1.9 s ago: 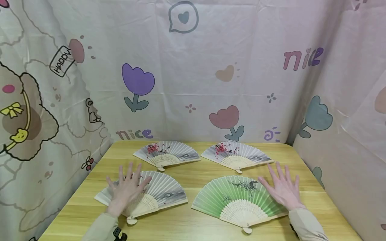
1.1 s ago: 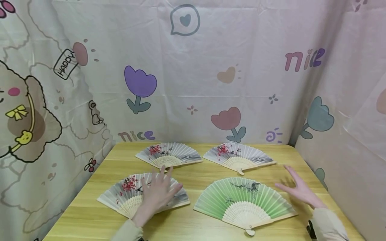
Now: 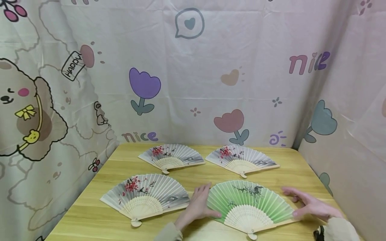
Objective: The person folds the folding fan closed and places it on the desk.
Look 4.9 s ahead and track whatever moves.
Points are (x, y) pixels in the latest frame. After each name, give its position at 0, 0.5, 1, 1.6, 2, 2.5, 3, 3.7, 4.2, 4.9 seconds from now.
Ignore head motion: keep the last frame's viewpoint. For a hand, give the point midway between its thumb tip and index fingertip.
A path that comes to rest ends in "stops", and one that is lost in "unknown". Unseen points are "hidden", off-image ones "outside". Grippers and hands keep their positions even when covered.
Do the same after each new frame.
green folding fan: (249, 204) (248, 204) (248, 205) (248, 205) (248, 204) (247, 198) (245, 186) (243, 171) (239, 160) (236, 155)
left hand: (213, 202) (212, 203) (212, 204) (212, 202) (211, 198) (207, 193) (202, 187) (195, 178) (193, 172) (193, 172)

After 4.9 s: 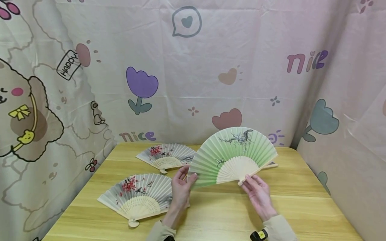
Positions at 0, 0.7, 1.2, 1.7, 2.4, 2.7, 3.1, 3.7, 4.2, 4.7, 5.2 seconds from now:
green folding fan: (234, 155) (228, 153) (223, 155) (222, 162) (219, 167) (219, 168) (219, 169) (218, 171) stops
left hand: (191, 172) (199, 175) (196, 175) (201, 181) (202, 183) (202, 182) (202, 182) (203, 180) (204, 181) (203, 179) (199, 175)
right hand: (245, 178) (240, 178) (234, 181) (235, 183) (232, 185) (231, 185) (230, 185) (229, 186) (228, 187) stops

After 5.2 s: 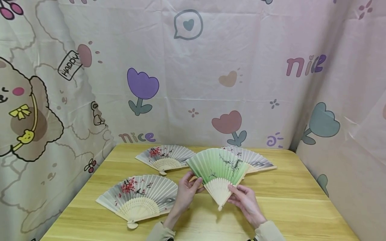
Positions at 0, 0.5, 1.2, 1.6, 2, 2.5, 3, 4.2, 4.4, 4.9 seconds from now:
green folding fan: (218, 174) (219, 176) (219, 176) (218, 178) (217, 179) (216, 180) (216, 180) (215, 183) stops
right hand: (226, 190) (225, 191) (225, 191) (223, 191) (222, 192) (222, 191) (221, 190) (218, 192) (218, 193) (217, 195)

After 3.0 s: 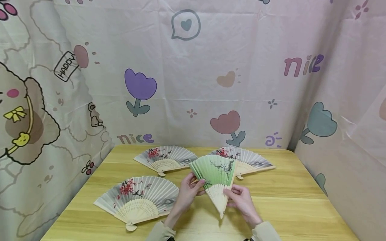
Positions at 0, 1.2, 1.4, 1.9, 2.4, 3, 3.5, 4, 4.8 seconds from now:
green folding fan: (215, 181) (214, 183) (214, 184) (214, 185) (213, 187) (213, 188) (213, 189) stops
right hand: (221, 191) (217, 193) (217, 194) (216, 196) (214, 198) (214, 200) (213, 200) (212, 201) (211, 207)

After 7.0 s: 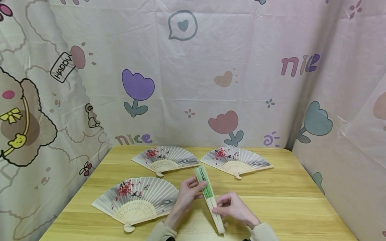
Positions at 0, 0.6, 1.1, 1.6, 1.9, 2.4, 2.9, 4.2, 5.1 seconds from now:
green folding fan: (209, 195) (212, 196) (218, 196) (227, 195) (233, 196) (242, 200) (244, 204) (244, 206) (244, 207)
left hand: (202, 183) (206, 185) (213, 185) (220, 181) (225, 183) (234, 183) (235, 189) (234, 192) (227, 180)
right hand: (210, 215) (212, 213) (219, 213) (230, 211) (235, 213) (245, 213) (248, 216) (249, 216) (251, 182)

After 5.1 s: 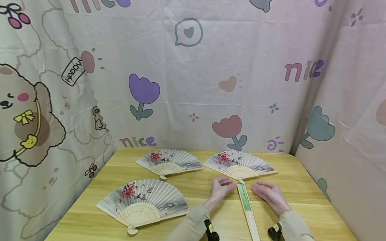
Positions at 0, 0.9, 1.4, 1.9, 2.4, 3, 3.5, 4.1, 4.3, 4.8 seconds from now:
grey folding fan with red blossoms: (239, 165) (239, 165) (239, 164) (236, 165) (231, 163) (225, 160) (217, 160) (215, 161) stops
left hand: (230, 184) (228, 181) (228, 180) (223, 178) (216, 175) (208, 172) (204, 172) (202, 174) stops
right hand: (254, 187) (248, 178) (246, 177) (244, 179) (240, 180) (235, 180) (229, 180) (227, 183) (227, 184) (229, 187)

